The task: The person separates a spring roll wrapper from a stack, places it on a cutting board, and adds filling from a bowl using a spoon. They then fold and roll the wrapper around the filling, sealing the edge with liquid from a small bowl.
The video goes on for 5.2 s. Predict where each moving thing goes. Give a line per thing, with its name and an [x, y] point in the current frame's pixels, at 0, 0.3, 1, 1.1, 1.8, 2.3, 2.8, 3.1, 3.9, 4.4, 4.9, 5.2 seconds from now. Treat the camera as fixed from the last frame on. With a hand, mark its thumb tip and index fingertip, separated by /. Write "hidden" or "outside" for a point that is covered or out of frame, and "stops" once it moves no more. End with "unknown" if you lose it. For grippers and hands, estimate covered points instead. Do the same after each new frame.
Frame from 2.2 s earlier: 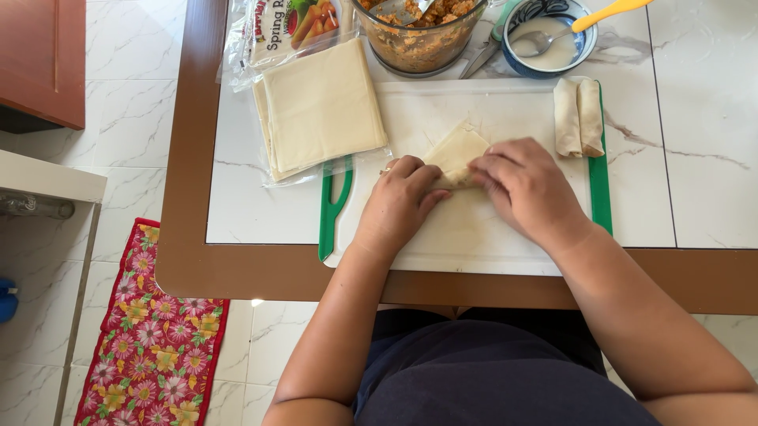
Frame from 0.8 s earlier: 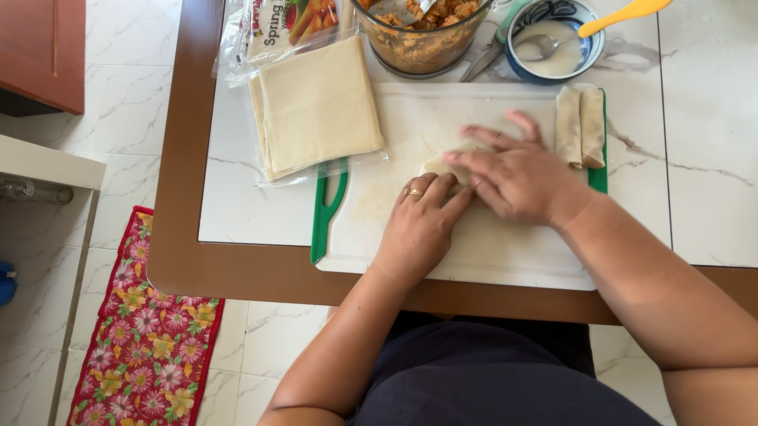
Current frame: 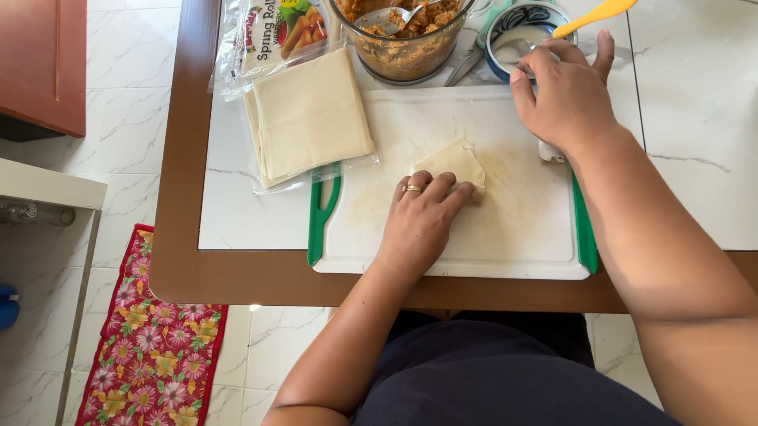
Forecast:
rolled spring roll: [450, 173] [446, 172] [451, 185] [448, 184] [449, 173] [452, 169] [454, 158] [456, 151] [461, 137] [460, 140] [470, 139] [471, 140]
left hand: [444, 207]/[469, 186] [445, 207]/[467, 189] [424, 203]/[434, 174] [422, 195]/[434, 170] [426, 166]/[423, 165] [436, 183]/[442, 163] [442, 151]/[439, 146] [430, 166]/[448, 145] [436, 135]/[436, 122] [446, 142]/[432, 108] [462, 121]/[466, 119] [467, 120]/[471, 120]
right hand: [516, 78]/[527, 78] [491, 175]/[471, 174] [462, 210]/[460, 176] [463, 206]/[461, 183] [474, 173]/[470, 163] [461, 183]/[463, 167] [470, 156]/[464, 143] [465, 164]/[458, 145] [462, 165]/[457, 124] [474, 152]/[474, 134] [534, 65]/[545, 64] [520, 61]/[538, 78]

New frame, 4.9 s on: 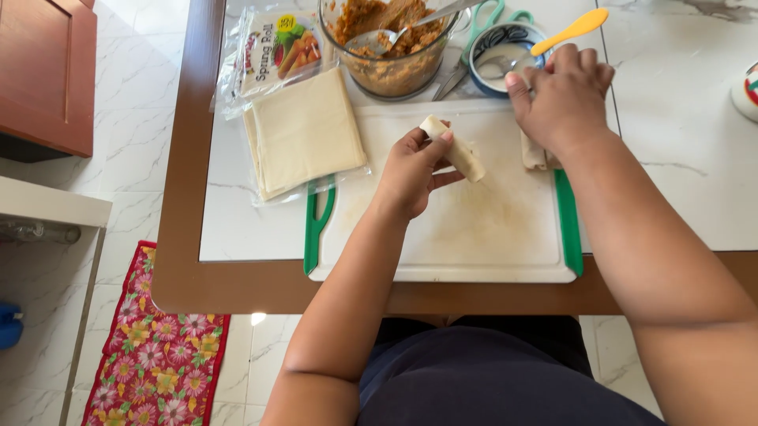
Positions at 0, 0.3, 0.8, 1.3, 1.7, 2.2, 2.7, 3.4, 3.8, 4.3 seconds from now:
rolled spring roll: [455, 149] [461, 143] [466, 136] [467, 138] [470, 127] [464, 124] [460, 127] [495, 144] [527, 126] [541, 117]
left hand: [447, 133]/[451, 131] [452, 132]/[456, 131] [456, 135]/[455, 126] [452, 135]/[454, 122] [456, 132]/[455, 116] [453, 131]/[454, 117] [450, 131]/[453, 123] [492, 140]/[468, 126] [514, 122]/[493, 120] [510, 140]/[504, 111]
right hand: [513, 80]/[524, 80] [501, 77]/[519, 93] [507, 134]/[481, 139] [498, 153]/[473, 140] [484, 156]/[478, 136] [471, 159]/[472, 134] [469, 154]/[471, 125] [511, 146]/[515, 129] [563, 137]/[565, 119] [555, 140]/[558, 118]

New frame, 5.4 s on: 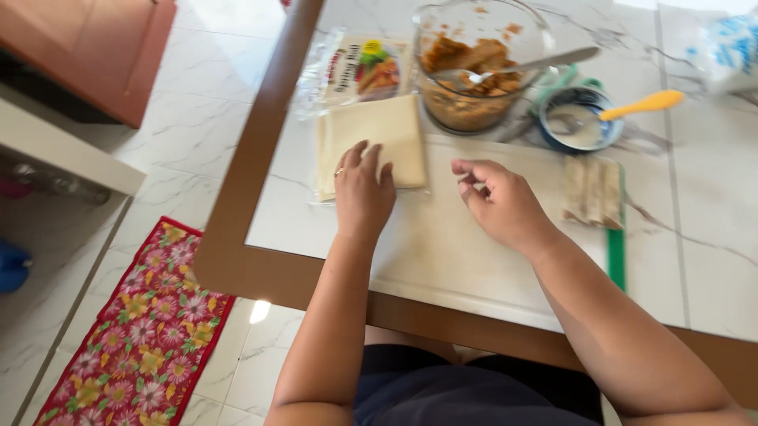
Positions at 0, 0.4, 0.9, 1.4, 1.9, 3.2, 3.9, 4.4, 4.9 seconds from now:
stack of spring roll wrappers: [371, 144] [403, 136] [424, 121] [484, 161] [489, 164] [488, 179] [482, 186] [478, 188] [473, 186]
left hand: [389, 166]/[384, 146] [404, 161]/[364, 129] [410, 155]/[371, 125] [418, 146]/[434, 147] [428, 156]/[446, 145] [515, 240]/[520, 195] [511, 240]/[514, 201] [513, 245]/[515, 204] [532, 236]/[532, 218]
right hand: [461, 185]/[454, 165] [448, 137]/[457, 119] [441, 120]/[451, 104] [530, 158]/[529, 132] [539, 162]/[533, 138] [566, 186]/[540, 165] [556, 224]/[537, 175] [552, 226]/[536, 177] [545, 223]/[535, 174]

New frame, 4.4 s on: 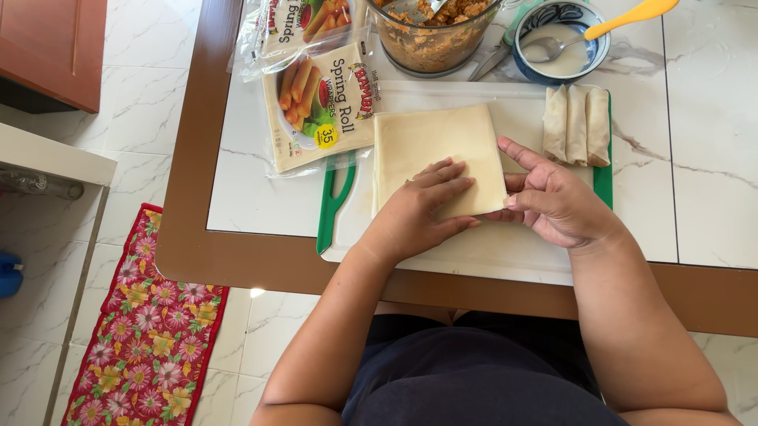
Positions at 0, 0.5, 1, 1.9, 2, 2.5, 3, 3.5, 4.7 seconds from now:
single spring roll wrapper: hidden hidden hidden hidden hidden hidden hidden [445, 182] [444, 159]
left hand: [474, 225]/[472, 180] [490, 215]/[489, 195] [492, 217]/[483, 207] [491, 218]/[484, 210] [487, 214]/[483, 206] [485, 212]/[474, 205] [487, 209]/[467, 199] [455, 181]/[445, 183] [484, 155]/[466, 157]
right hand: [513, 198]/[495, 143] [507, 196]/[494, 140] [508, 196]/[492, 142] [501, 203]/[496, 135] [501, 203]/[497, 136] [497, 207]/[498, 134] [494, 209]/[496, 135] [489, 211]/[493, 135] [493, 148]/[489, 134]

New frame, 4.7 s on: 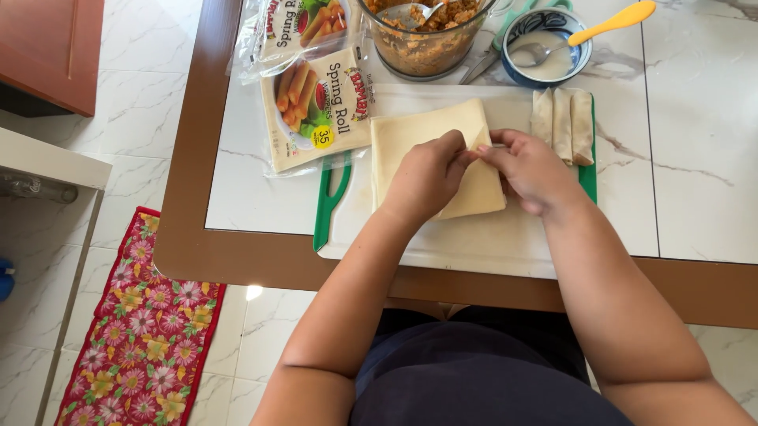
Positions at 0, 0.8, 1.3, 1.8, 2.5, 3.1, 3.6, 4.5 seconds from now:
stack of spring roll wrappers: [437, 160] [439, 161] [440, 158] [448, 150] [488, 139] [335, 108] [309, 105] [309, 105]
single spring roll wrapper: [435, 162] [425, 155] [427, 149] [377, 145] [365, 180] [381, 212] [401, 200] [427, 167]
large metal spoon: [435, 9] [435, 9] [435, 9] [435, 9] [435, 9] [435, 9] [435, 9] outside
left hand: [473, 157]/[456, 160] [468, 119]/[453, 120] [431, 107]/[413, 117] [346, 102]/[338, 118] [325, 133]/[316, 146] [340, 174]/[335, 178] [403, 180]/[397, 174] [434, 74]/[344, 28]
right hand: [482, 152]/[478, 139] [477, 149]/[472, 144] [473, 135]/[472, 136] [492, 132]/[495, 134] [542, 111]/[542, 110] [372, 76]/[372, 73] [457, 173]/[409, 122] outside

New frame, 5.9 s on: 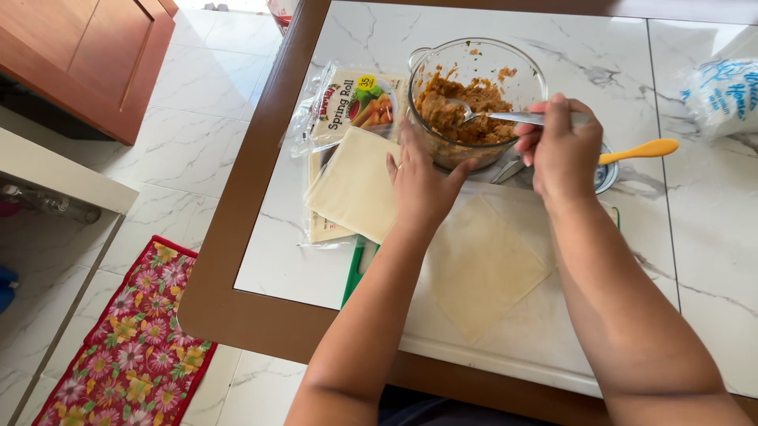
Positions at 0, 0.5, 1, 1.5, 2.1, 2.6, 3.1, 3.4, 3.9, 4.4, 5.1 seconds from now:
large metal spoon: [507, 117] [542, 156] [538, 281] [544, 291] [559, 278] [565, 282] [569, 271] [591, 269] [526, 122] [492, 114] [492, 114]
portion of orange filling: [444, 112] [472, 140] [462, 261] [467, 273] [466, 270] [461, 270] [462, 275] [462, 275] [462, 275] [462, 275] [452, 273]
left hand: [476, 165]/[406, 120] [461, 299]/[431, 230] [462, 315]/[418, 218] [464, 322]/[417, 219] [469, 323]/[424, 234] [462, 320]/[455, 314] [459, 295]/[436, 245] [456, 294]/[452, 264] [461, 302]/[449, 257] [453, 295]/[449, 263] [445, 285]/[441, 268]
right hand: [554, 93]/[533, 111] [634, 146]/[607, 158] [589, 293]/[575, 283] [587, 293]/[578, 294] [594, 285]/[586, 289] [634, 281]/[614, 285] [634, 257]/[612, 275] [651, 253]/[631, 276] [582, 111]/[566, 119] [464, 300]/[466, 255] [471, 283]/[469, 267]

